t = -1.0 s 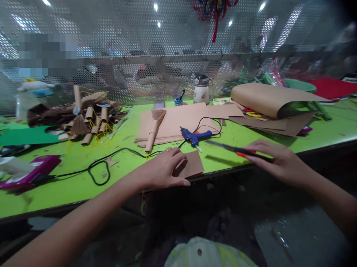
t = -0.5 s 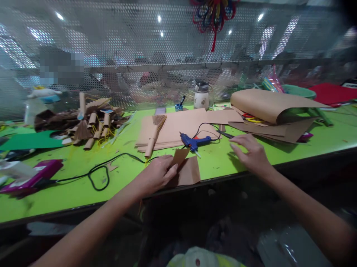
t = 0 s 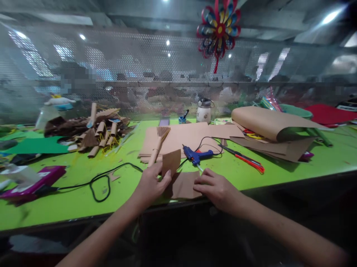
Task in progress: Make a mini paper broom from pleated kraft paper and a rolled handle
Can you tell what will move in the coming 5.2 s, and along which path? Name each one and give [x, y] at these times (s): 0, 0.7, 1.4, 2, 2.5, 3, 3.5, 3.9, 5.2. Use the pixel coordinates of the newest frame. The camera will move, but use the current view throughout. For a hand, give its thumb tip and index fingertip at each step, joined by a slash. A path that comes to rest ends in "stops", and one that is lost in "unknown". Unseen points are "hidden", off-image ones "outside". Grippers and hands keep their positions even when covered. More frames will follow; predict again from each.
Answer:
larger kraft paper rectangle: [185, 185] [202, 106] [197, 121] [189, 134] [183, 133] [191, 140] [189, 147] [192, 149] [196, 157]
smaller kraft paper rectangle: [171, 162] [181, 128] [179, 136] hidden hidden [179, 135] stops
left hand: [170, 171]/[171, 170] [177, 136]/[181, 135] [180, 135]/[180, 132] [184, 128]/[188, 133] [183, 137]/[173, 127] [181, 135]/[183, 138] [184, 138]/[186, 137] [187, 141]/[188, 140] [193, 149]/[191, 153]
right hand: [202, 189]/[193, 191] [215, 116]/[209, 119] [209, 129]/[204, 129] [201, 139]/[193, 134] [206, 131]/[198, 132] [200, 136]/[200, 144] [197, 141]/[197, 148] [199, 139]/[198, 141] [201, 136]/[200, 137]

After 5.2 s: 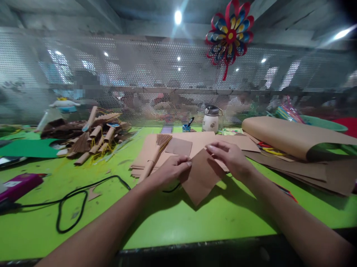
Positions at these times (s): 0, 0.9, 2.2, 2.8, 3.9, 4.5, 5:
larger kraft paper rectangle: [201, 177] [205, 173] [204, 174] [207, 179] [201, 185] stops
left hand: [196, 165]/[193, 170] [194, 161]/[193, 158] [194, 161]/[198, 152] [191, 164]/[197, 164] [202, 168]/[194, 177] stops
right hand: [208, 148]/[207, 150] [209, 155]/[206, 151] [208, 157]/[205, 149] [211, 161]/[209, 158] [206, 165]/[199, 158] [199, 164]/[201, 167] [204, 159]/[202, 162]

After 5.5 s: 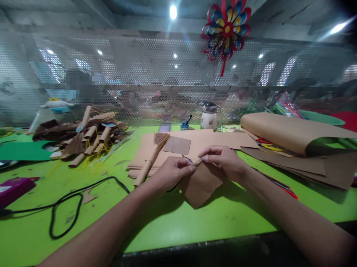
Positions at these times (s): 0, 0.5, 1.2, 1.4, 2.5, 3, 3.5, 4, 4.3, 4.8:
larger kraft paper rectangle: [201, 183] [200, 188] [203, 188] [203, 188] [203, 187] [201, 188] [202, 186] [201, 189] [200, 189] [202, 193]
left hand: [199, 169]/[195, 175] [201, 168]/[197, 175] [202, 168]/[199, 176] [202, 167]/[197, 176] [202, 167]/[200, 173] [203, 167]/[198, 174] [200, 163]/[203, 171] [202, 166]/[198, 174] [202, 166]/[194, 175] [203, 169]/[196, 176]
right hand: [202, 160]/[201, 158] [199, 163]/[196, 158] [198, 161]/[201, 165] [199, 159]/[201, 163] [198, 160]/[201, 164] stops

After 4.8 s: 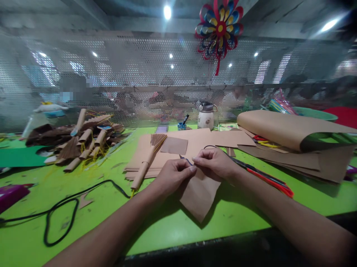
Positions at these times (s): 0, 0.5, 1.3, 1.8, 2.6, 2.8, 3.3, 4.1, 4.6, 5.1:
larger kraft paper rectangle: [199, 193] [200, 192] [204, 178] [204, 171] [199, 176] [199, 179] [196, 178] [197, 183] stops
left hand: [199, 169]/[193, 176] [199, 167]/[190, 176] [196, 172]/[186, 183] [195, 165]/[184, 178] [190, 162]/[187, 170] [192, 165]/[190, 171] [191, 163]/[187, 167] [194, 167]/[189, 171] [193, 170]/[190, 174] [190, 171]/[188, 173]
right hand: [193, 159]/[199, 166] [192, 164]/[198, 167] [200, 153]/[207, 157] [204, 148]/[210, 153] [200, 148]/[203, 156] [199, 150]/[203, 158] [197, 156]/[194, 158] [197, 163]/[201, 162] [200, 165]/[203, 167] [203, 166]/[206, 168]

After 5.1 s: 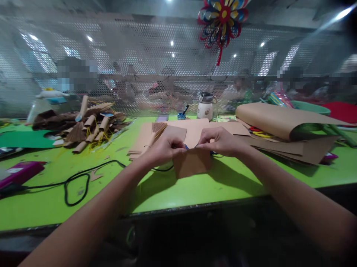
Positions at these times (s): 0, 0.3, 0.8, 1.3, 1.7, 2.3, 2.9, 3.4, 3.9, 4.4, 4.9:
larger kraft paper rectangle: [192, 162] [203, 181] [196, 187] [197, 185] [198, 185] [200, 185] [197, 184] [198, 184] [198, 185] [199, 186] [195, 188]
left hand: [187, 151]/[186, 153] [191, 180]/[192, 185] [188, 203]/[190, 209] [188, 196]/[189, 204] [186, 193]/[187, 196] [190, 193]/[189, 197] [185, 199]/[196, 199] [186, 196]/[192, 196] [183, 195]/[195, 197] [187, 205]/[201, 198] [172, 211]/[187, 205]
right hand: [199, 147]/[202, 149] [220, 184]/[212, 188] [218, 199]/[211, 205] [214, 193]/[211, 202] [214, 192]/[215, 197] [216, 193]/[213, 195] [218, 193]/[217, 196] [217, 192]/[207, 195] [229, 196]/[207, 196] [222, 211]/[208, 200] [234, 212]/[215, 195]

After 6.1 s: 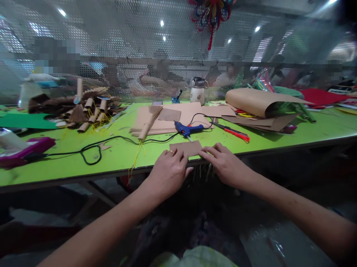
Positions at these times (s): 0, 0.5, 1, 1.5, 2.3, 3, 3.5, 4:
larger kraft paper rectangle: [187, 149] [185, 149] [187, 148] [189, 153] [189, 162] [190, 161] stops
left hand: [188, 166]/[188, 158] [181, 168]/[179, 161] [181, 157]/[185, 157] [183, 142]/[184, 146] [187, 150]/[185, 153] [185, 150]/[189, 151] [185, 150]/[184, 154] [185, 150]/[187, 153]
right hand: [217, 163]/[199, 153] [218, 162]/[205, 154] [197, 155]/[194, 159] [201, 143]/[199, 145] [190, 152]/[191, 153] [194, 152]/[193, 153] stops

